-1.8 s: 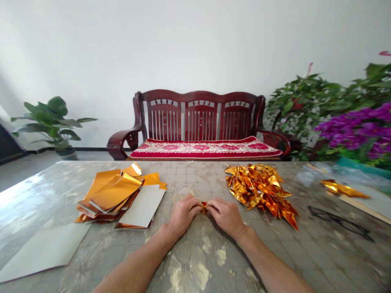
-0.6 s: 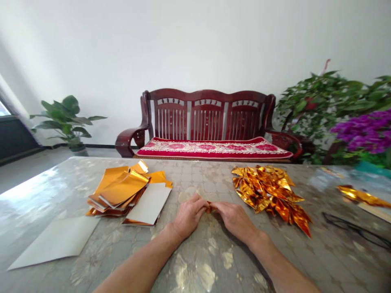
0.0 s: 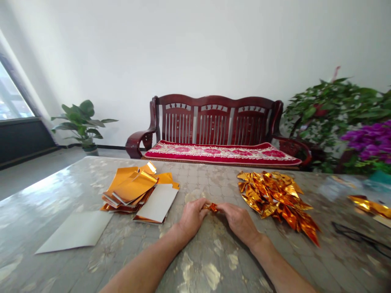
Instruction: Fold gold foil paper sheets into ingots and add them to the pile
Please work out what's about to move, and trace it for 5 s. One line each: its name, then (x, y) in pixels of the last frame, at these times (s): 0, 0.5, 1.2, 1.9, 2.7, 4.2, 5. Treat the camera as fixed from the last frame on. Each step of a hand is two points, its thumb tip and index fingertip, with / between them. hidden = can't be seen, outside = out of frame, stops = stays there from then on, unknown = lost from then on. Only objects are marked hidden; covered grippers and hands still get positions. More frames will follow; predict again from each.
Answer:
left hand: (207, 209)/(211, 207) (210, 209)/(212, 212) (210, 210)/(211, 214) (212, 210)/(210, 215) (211, 215)/(211, 219) (210, 210)/(213, 212) (207, 208)/(208, 210)
right hand: (224, 209)/(215, 208) (225, 209)/(215, 203) (223, 208)/(215, 205) (220, 208)/(214, 209) (220, 212)/(216, 217) (226, 210)/(215, 208) (223, 209)/(221, 213)

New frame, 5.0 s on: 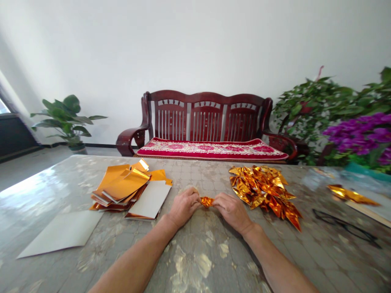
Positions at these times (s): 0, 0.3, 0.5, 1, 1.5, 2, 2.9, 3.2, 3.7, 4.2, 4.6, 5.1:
folded gold foil ingot: (206, 202) (207, 201) (207, 201) (208, 200) (208, 200) (206, 199) (205, 199) (208, 197) (234, 181) (277, 185) hidden hidden
left hand: (200, 202)/(201, 204) (200, 201)/(201, 204) (200, 201)/(201, 205) (192, 203)/(205, 201) (198, 201)/(203, 202) (197, 199)/(201, 200) (195, 200)/(199, 200) (195, 200)/(200, 198) (193, 197)/(198, 193) (195, 200)/(199, 202) (195, 199)/(199, 202) (189, 196)/(194, 189)
right hand: (215, 202)/(213, 206) (216, 203)/(212, 206) (216, 202)/(212, 205) (217, 200)/(213, 203) (216, 201)/(212, 203) (216, 202)/(210, 203) (218, 201)/(210, 201) (220, 198)/(213, 194) (242, 185)/(240, 185) (291, 187)/(288, 186) (275, 187)/(267, 182) (226, 198)/(219, 200)

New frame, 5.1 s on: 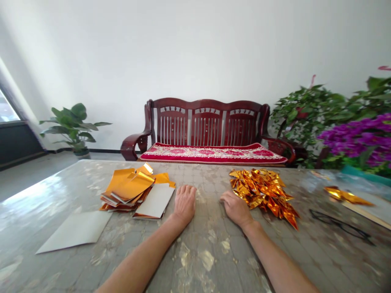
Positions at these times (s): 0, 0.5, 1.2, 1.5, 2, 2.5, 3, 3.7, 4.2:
white-backed gold foil sheet: (156, 200) (158, 199) (159, 197) (161, 198) (169, 199) (203, 211) (204, 201) (204, 196) (205, 195)
left hand: (192, 197)/(196, 191) (168, 200)/(160, 191) (157, 193)/(159, 193) (157, 193)/(159, 194) (171, 198)/(172, 201) (201, 216)/(200, 215) (208, 218)/(210, 204) (201, 204)/(201, 209) (199, 205)/(197, 210)
right hand: (226, 199)/(220, 201) (227, 199)/(221, 201) (227, 199)/(221, 201) (228, 199)/(221, 201) (226, 199)/(220, 200) (214, 208)/(206, 205) (215, 204)/(214, 207) (213, 207)/(211, 208) (214, 203)/(214, 209)

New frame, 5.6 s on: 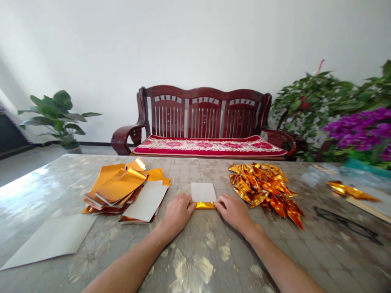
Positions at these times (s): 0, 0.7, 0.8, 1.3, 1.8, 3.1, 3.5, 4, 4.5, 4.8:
white-backed gold foil sheet: (203, 196) (204, 196) (203, 196) (204, 196) (203, 196) (198, 194) (197, 197) (194, 204) (206, 203) (203, 197)
left hand: (193, 202)/(190, 208) (193, 203)/(191, 207) (193, 203)/(191, 207) (193, 203)/(190, 206) (201, 210)/(205, 210) (193, 216)/(196, 213) (203, 223)/(204, 221) (210, 226)/(211, 225) (203, 209)/(209, 198) (199, 204)/(203, 205)
right hand: (217, 201)/(220, 207) (217, 202)/(220, 207) (217, 202)/(220, 207) (217, 202)/(220, 207) (216, 201)/(219, 205) (209, 217)/(206, 199) (213, 204)/(216, 191) (210, 204)/(210, 203) (215, 201)/(210, 201) (215, 207)/(206, 204)

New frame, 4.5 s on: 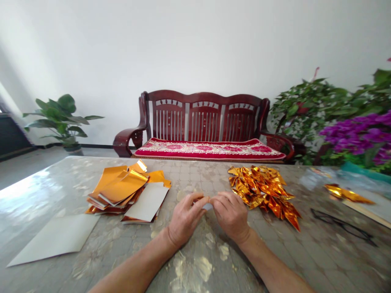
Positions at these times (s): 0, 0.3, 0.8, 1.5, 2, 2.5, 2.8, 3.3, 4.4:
white-backed gold foil sheet: (206, 203) (203, 198) (200, 197) stops
left hand: (203, 209)/(208, 199) (199, 205)/(203, 205) (199, 206)/(197, 210) (195, 207)/(194, 212) (193, 203)/(189, 210) (193, 203)/(188, 208) (194, 203)/(188, 206) (194, 203)/(187, 205) (197, 209)/(198, 211)
right hand: (214, 202)/(209, 202) (214, 207)/(205, 205) (209, 206)/(210, 209) (209, 205)/(209, 210) (211, 203)/(210, 206) (211, 203)/(210, 206) (211, 204)/(211, 206) (211, 204)/(211, 204) (207, 213)/(200, 210)

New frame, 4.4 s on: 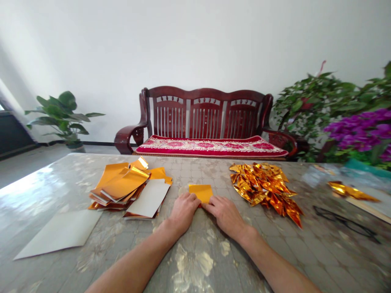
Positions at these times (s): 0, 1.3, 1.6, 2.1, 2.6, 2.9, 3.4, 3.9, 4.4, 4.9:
white-backed gold foil sheet: (201, 195) (200, 200) (200, 201) (200, 201) (202, 203) stops
left hand: (199, 205)/(199, 207) (204, 222)/(204, 224) (210, 226)/(210, 222) (210, 224)/(215, 224) (197, 200)/(202, 200) (196, 198)/(199, 198) (199, 204)/(199, 208) (198, 206)/(196, 211) (195, 203)/(197, 205) (196, 202)/(195, 202)
right hand: (208, 209)/(202, 206) (219, 203)/(212, 205) (215, 200)/(216, 194) (212, 200)/(210, 192) (211, 200)/(207, 196) (216, 197)/(212, 196) (211, 203)/(212, 208) (212, 206)/(211, 209) (211, 203)/(210, 205) (210, 202)/(208, 203)

